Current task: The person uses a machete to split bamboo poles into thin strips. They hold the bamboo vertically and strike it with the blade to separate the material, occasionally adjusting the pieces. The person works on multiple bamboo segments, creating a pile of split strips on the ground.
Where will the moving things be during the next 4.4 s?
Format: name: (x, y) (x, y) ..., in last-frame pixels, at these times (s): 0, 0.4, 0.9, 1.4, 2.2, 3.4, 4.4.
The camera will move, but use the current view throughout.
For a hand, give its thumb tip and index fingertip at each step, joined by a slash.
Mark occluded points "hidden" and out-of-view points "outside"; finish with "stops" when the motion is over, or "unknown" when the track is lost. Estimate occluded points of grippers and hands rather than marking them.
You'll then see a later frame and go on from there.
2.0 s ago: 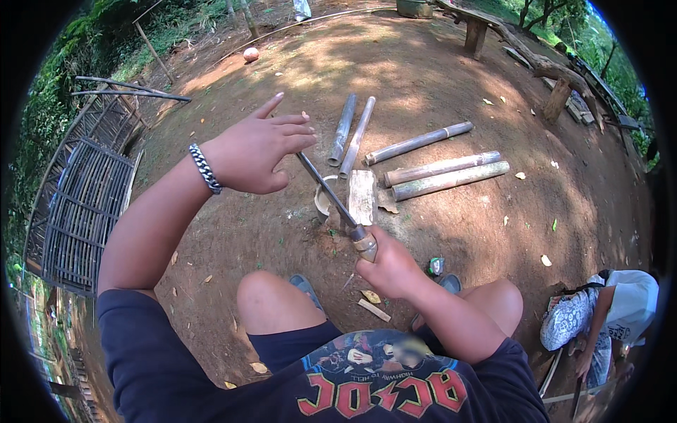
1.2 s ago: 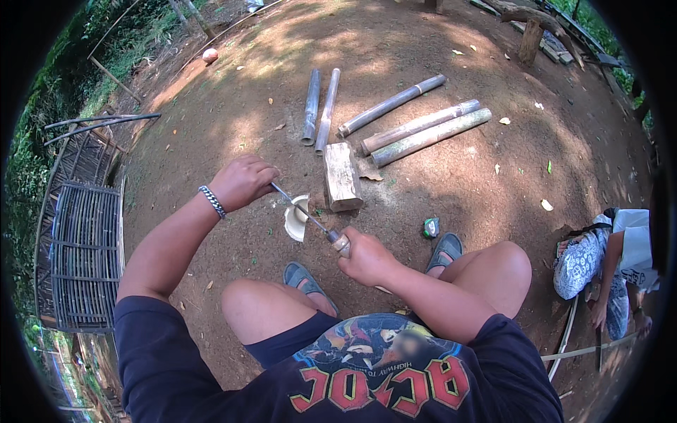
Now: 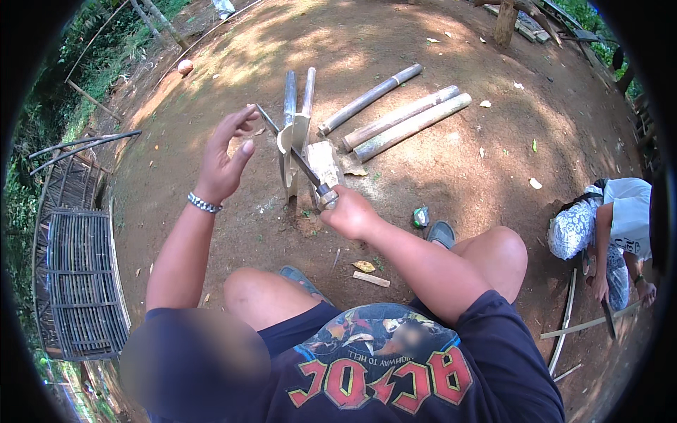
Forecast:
machete with wooden handle: (303, 165) (271, 178) (301, 191) (314, 187) (258, 175) (258, 197) (251, 207)
split bamboo piece: (288, 157) (247, 154) (251, 167) (223, 168) (257, 182) (260, 195) (257, 192)
dark-skinned bamboo strip: hidden (256, 146) (347, 167) stops
left hand: (267, 142)/(265, 109) (245, 148)/(230, 131) (226, 140)/(210, 124) (189, 153)/(182, 142) (222, 176)/(216, 170) (231, 189)/(234, 196) (227, 193)/(230, 200)
right hand: (326, 215)/(334, 195) (294, 217)/(302, 202) (327, 220)/(331, 209) (327, 224)/(335, 215) (298, 254)/(300, 224) (311, 261)/(309, 226) (312, 263)/(309, 228)

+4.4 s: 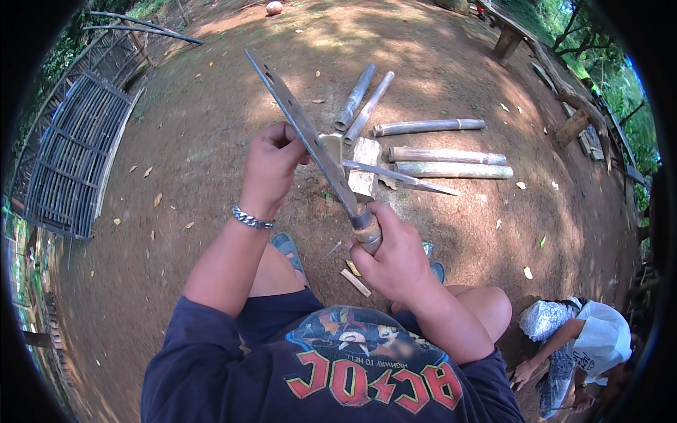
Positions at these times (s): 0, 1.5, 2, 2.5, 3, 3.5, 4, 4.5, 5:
machete with wooden handle: (326, 164) (353, 145) (349, 148) (382, 169) (385, 150) (363, 159) (372, 159) (367, 150) (367, 147)
split bamboo piece: (331, 153) (338, 145) (338, 145) (376, 152) (378, 140) (372, 138) (371, 149) (361, 141) (360, 148)
pale bamboo strip: hidden hidden hidden hidden hidden hidden (379, 125) (367, 113) (367, 111)
left hand: (309, 138)/(307, 146) (395, 53)/outside (405, 42)/(417, 0) (338, 105)/(352, 99) (370, 153)/(358, 124) (369, 117)/(349, 122) (394, 109)/(375, 111) (372, 97)/(355, 100) (373, 101)/(356, 104)
right hand: (355, 243)/(367, 211) (366, 220)/(375, 186) (368, 227)/(376, 199) (396, 238)/(407, 214) (387, 227)/(400, 203) (359, 207)/(370, 192) (358, 197)/(369, 186) (363, 190)/(378, 174) (367, 191)/(381, 176)

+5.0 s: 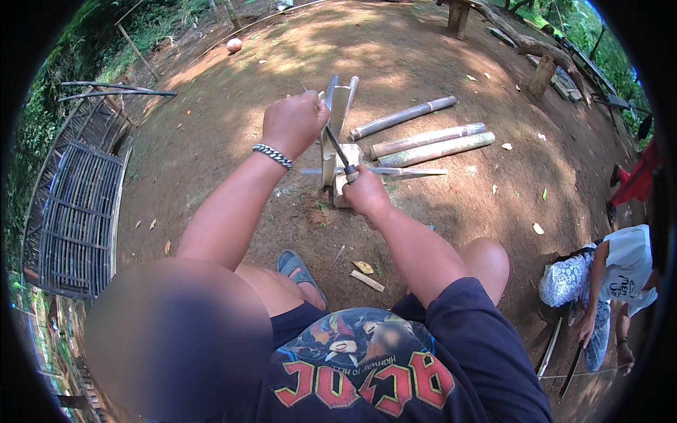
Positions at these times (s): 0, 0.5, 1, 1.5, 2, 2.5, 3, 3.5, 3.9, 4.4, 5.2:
machete with wooden handle: (337, 148) (338, 146) (343, 145) (351, 139) (380, 158) (390, 200) (411, 220) (412, 223) (409, 222) (416, 217) (402, 214)
split bamboo piece: (326, 148) (323, 143) (328, 138) (336, 138) (322, 137) (312, 133) (409, 139) (414, 178) (419, 177) (438, 173) (510, 292)
dark-skinned bamboo strip: (379, 171) (379, 171) (379, 171) (379, 171) (379, 171) (379, 171) (379, 171) (379, 171) (388, 179) (409, 166) (478, 296)
pale bamboo strip: (337, 118) (330, 125) (332, 123) (344, 115) (403, 154) (403, 154) (403, 154) (403, 154) (413, 153) (441, 163) (493, 296)
left hand: (322, 103)/(310, 111) (319, 97)/(307, 103) (325, 95)/(313, 102) (338, 90)/(326, 96) (327, 82)/(315, 90) (309, 77)/(310, 80) (444, 124)/(436, 90) (368, 194)/(369, 161) (363, 186)/(364, 170) (352, 177)/(363, 164) (464, 224)/(492, 216)
right hand: (347, 187)/(358, 171) (351, 182)/(358, 165) (357, 180)/(363, 166) (364, 175)/(371, 159) (403, 192)/(409, 187) (378, 226)/(384, 228) (395, 236)/(399, 243) (398, 240)/(403, 245) (395, 237)/(400, 244) (396, 233)/(401, 239) (389, 228)/(392, 231)

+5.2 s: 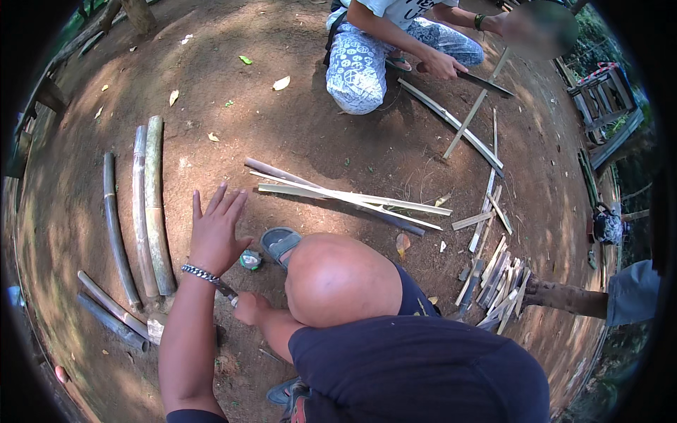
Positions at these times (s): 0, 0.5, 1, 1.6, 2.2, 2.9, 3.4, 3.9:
machete with wooden handle: (223, 288) (215, 293) (214, 300) (214, 314) (212, 296) (231, 287) (250, 280) (263, 275)
right hand: (240, 310)/(242, 302) (236, 318)/(238, 309) (236, 322)/(239, 314) (236, 333)/(238, 324) (237, 320)/(237, 312) (255, 309)/(258, 295) (272, 298)/(277, 289) (288, 297)/(291, 291)

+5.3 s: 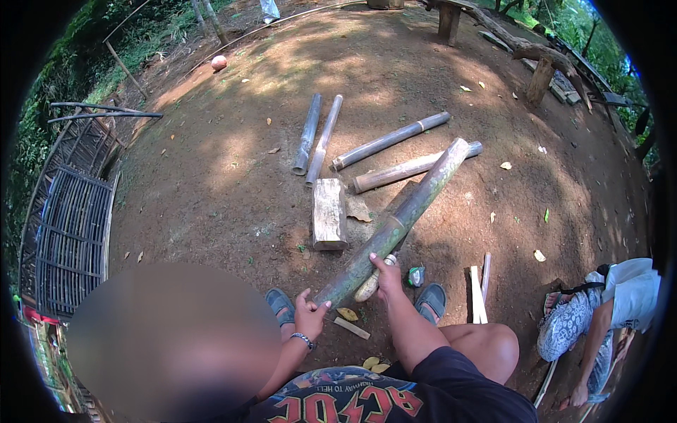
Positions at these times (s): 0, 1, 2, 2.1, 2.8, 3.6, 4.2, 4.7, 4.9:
machete with wooden handle: (391, 238) (311, 213) (275, 265) (270, 272) (278, 261) (283, 259) (265, 278) (264, 280) (279, 264)
thick green mottled bamboo pole: (397, 225) (153, 264) (186, 289) (187, 288) (191, 280) (192, 284) (201, 277) (194, 277) (192, 279)
left hand: (329, 304)/(308, 293) (93, 185)/(88, 169) (182, 349)/(152, 320) (183, 351)/(153, 321) (182, 349)/(151, 321) (183, 352)/(153, 319) (186, 354)/(155, 314) (177, 338)/(155, 310) (180, 337)/(156, 305)
right hand: (371, 255)/(376, 251) (319, 263)/(332, 246) (300, 292)/(300, 280) (300, 297)/(298, 285) (302, 291)/(305, 281) (305, 297)/(306, 284) (300, 298)/(302, 285) (302, 302)/(302, 289) (305, 297)/(307, 285)

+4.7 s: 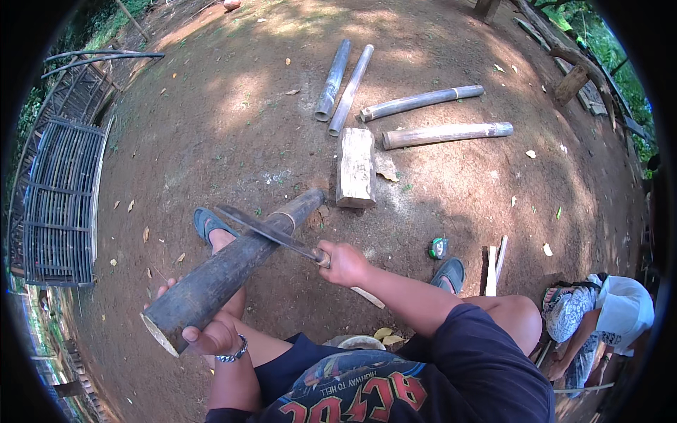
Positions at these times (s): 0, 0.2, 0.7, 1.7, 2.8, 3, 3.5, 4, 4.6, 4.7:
machete with wooden handle: (281, 238) (300, 220) (297, 223) (283, 233) (287, 247) (292, 238) (324, 215) (285, 246) (305, 227) (291, 246)
thick green mottled bamboo pole: (235, 264) (233, 264) (235, 273) (225, 273) (233, 292) (231, 289) (224, 285) (226, 283) (230, 289) (231, 290)
left hand: (186, 329)/(151, 286) (190, 328)/(153, 282) (212, 354)/(161, 299) (188, 311)/(153, 285) (231, 355)/(176, 313) (230, 351)/(178, 313) (208, 342)/(162, 302) (202, 321)/(162, 294) (217, 336)/(170, 308) (219, 336)/(171, 307)
right hand: (324, 267)/(325, 252) (328, 261)/(331, 247) (328, 258)/(329, 240) (313, 271)/(316, 255) (326, 266)/(329, 256) (327, 263)/(330, 252) (339, 255)/(345, 246) (315, 273)/(320, 263) (321, 270)/(325, 259) (322, 271)/(326, 259)

